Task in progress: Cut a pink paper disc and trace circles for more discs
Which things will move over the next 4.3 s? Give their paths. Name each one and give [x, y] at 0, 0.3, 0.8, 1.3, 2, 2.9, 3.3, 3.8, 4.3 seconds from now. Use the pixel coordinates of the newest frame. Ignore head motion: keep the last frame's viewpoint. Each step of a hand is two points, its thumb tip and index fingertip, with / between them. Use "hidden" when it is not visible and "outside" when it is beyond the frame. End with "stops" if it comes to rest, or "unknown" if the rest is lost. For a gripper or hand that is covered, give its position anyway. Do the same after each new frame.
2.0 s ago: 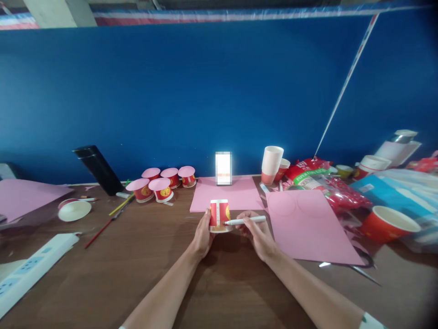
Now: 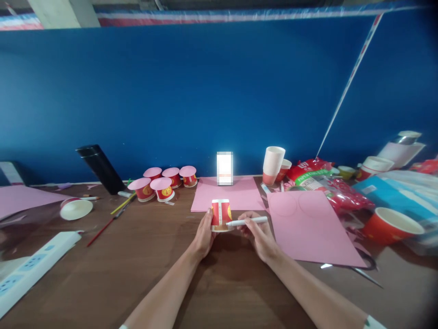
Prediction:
white marker pen: [246, 221] [247, 221] [249, 221] [247, 226] [246, 225] [243, 217] [240, 226] [237, 222] [247, 231]
right hand: [245, 217]/[242, 221] [245, 218]/[242, 222] [246, 218]/[241, 219] [241, 223]/[236, 220] [244, 231]/[237, 211] [242, 228]/[235, 215] [239, 231]/[241, 228] [240, 231]/[234, 228] [237, 236]/[238, 224]

